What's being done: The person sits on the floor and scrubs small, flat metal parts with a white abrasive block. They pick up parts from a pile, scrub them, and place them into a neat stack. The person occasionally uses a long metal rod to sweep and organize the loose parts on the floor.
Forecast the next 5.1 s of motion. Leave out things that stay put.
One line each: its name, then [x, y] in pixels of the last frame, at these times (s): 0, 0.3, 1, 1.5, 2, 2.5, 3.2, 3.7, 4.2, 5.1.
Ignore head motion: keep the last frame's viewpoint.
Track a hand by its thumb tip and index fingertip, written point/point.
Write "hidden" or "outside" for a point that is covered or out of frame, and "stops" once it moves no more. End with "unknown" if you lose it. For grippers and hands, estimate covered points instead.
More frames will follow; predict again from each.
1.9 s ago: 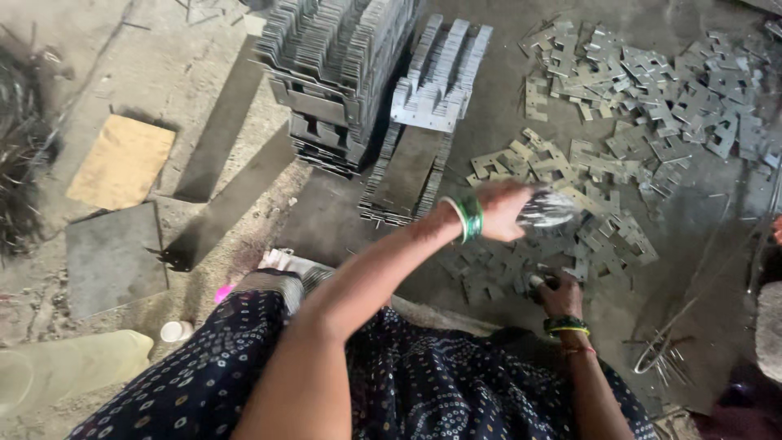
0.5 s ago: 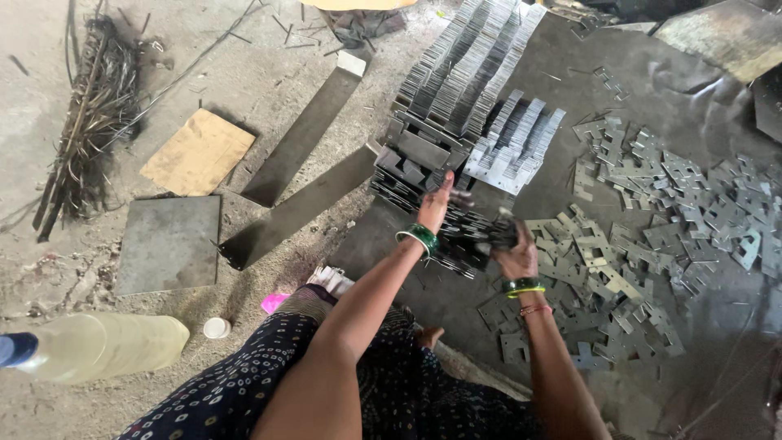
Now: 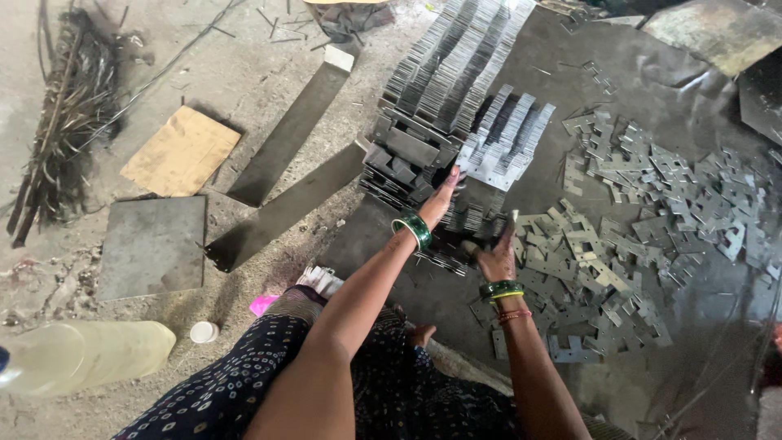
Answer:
bundle of E-shaped metal plates: [472, 224] [472, 223] [484, 219] [486, 217] [489, 209] hidden hidden hidden hidden hidden
small dark round block: hidden hidden hidden hidden hidden [576, 367] [578, 349] [580, 343] [570, 348] [568, 338]
left hand: [454, 173]/[460, 172] [464, 179]/[466, 177] [472, 236]/[478, 203] [469, 228]/[481, 198] [472, 203]/[497, 186] [523, 200]/[535, 186] [507, 305]/[520, 296] [509, 291]/[518, 284] [503, 301]/[491, 295] [492, 303]/[500, 295]
right hand: [469, 241]/[514, 212] [471, 245]/[512, 219] [474, 240]/[507, 224] [474, 238]/[507, 224] [547, 312]/[553, 285] [568, 374]/[575, 354] [573, 356]/[586, 342] [570, 356]/[577, 340] [574, 357]/[578, 341] [579, 350]/[580, 338]

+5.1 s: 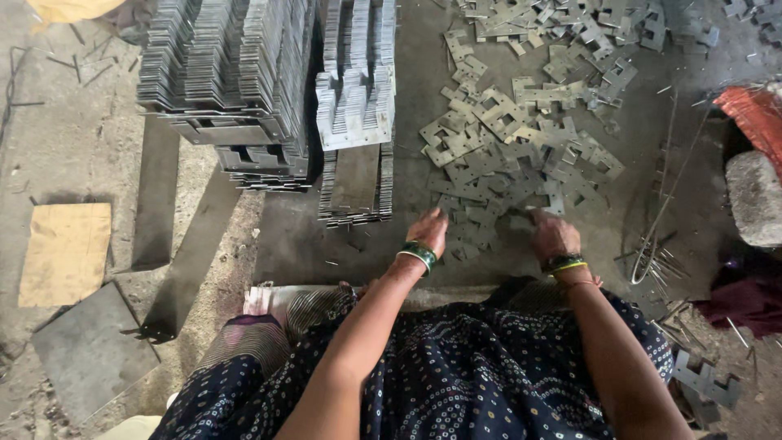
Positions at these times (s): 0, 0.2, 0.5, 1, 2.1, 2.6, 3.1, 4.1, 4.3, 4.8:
small dark round block: [522, 221] [514, 221] [513, 224] [506, 218] [487, 217] [507, 213] [459, 170] [510, 159] [474, 174] [473, 184]
small stack of notched metal plates: [455, 213] [453, 211] [461, 225] [436, 209] [427, 225] [429, 223] [427, 224] [426, 223] [428, 231] [424, 235]
left hand: [439, 228]/[444, 216] [440, 226]/[445, 210] [445, 229]/[450, 218] [443, 218]/[423, 211] [421, 216]/[424, 206] [431, 214]/[416, 225] [432, 220]/[419, 216] [418, 206]/[422, 210] [415, 211]/[423, 210] [425, 217]/[423, 217]
right hand: [535, 228]/[532, 215] [533, 229]/[528, 217] [532, 229]/[527, 221] [492, 219]/[504, 198] [479, 234]/[483, 212] [497, 223]/[496, 211] [464, 186]/[459, 155] [505, 161]/[494, 149] [470, 184]/[469, 170] [473, 192]/[478, 182]

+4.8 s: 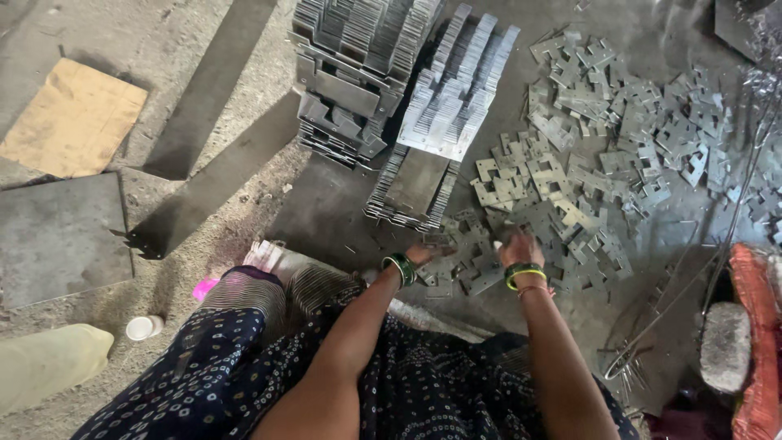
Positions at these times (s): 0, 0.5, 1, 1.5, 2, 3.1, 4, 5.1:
small dark round block: [505, 237] [507, 246] [512, 252] [546, 290] outside [483, 234] [504, 243] [519, 286]
left hand: [450, 249]/[442, 246] [454, 255]/[456, 247] [461, 249]/[441, 256] [459, 245]/[449, 251] [459, 256]/[449, 258] [455, 249]/[450, 239] [445, 231]/[443, 230] [426, 231]/[453, 227]
right hand: [503, 245]/[509, 237] [505, 253]/[509, 240] [509, 258]/[514, 241] [542, 267]/[541, 264] outside [477, 239]/[485, 226] [498, 251]/[506, 238] [508, 290]/[528, 280]

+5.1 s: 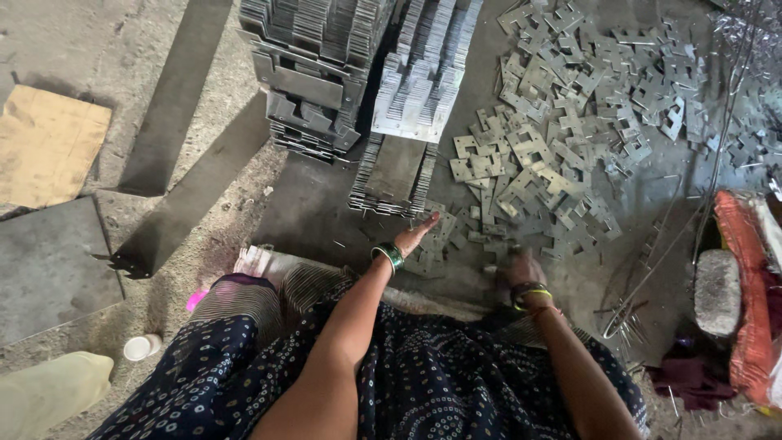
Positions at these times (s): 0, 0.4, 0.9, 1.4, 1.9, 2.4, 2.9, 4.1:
small dark round block: [510, 260] [524, 270] [478, 239] [454, 248] [489, 255] [486, 252] [500, 242] [450, 257]
E-shaped metal plate: [497, 257] [505, 266] [658, 169] stops
left hand: [413, 215]/[439, 208] [426, 214]/[437, 216] [428, 221]/[436, 215] [426, 220]/[436, 214] [425, 218]/[438, 212] [424, 216]/[438, 212] [429, 218]/[434, 214] [419, 213]/[437, 211]
right hand: [500, 266]/[518, 253] [514, 266]/[514, 262] [474, 253]/[471, 231] [468, 259]/[458, 235] [485, 259]/[490, 247] [475, 263]/[494, 246] [489, 247]/[498, 237] [450, 261]/[447, 256]

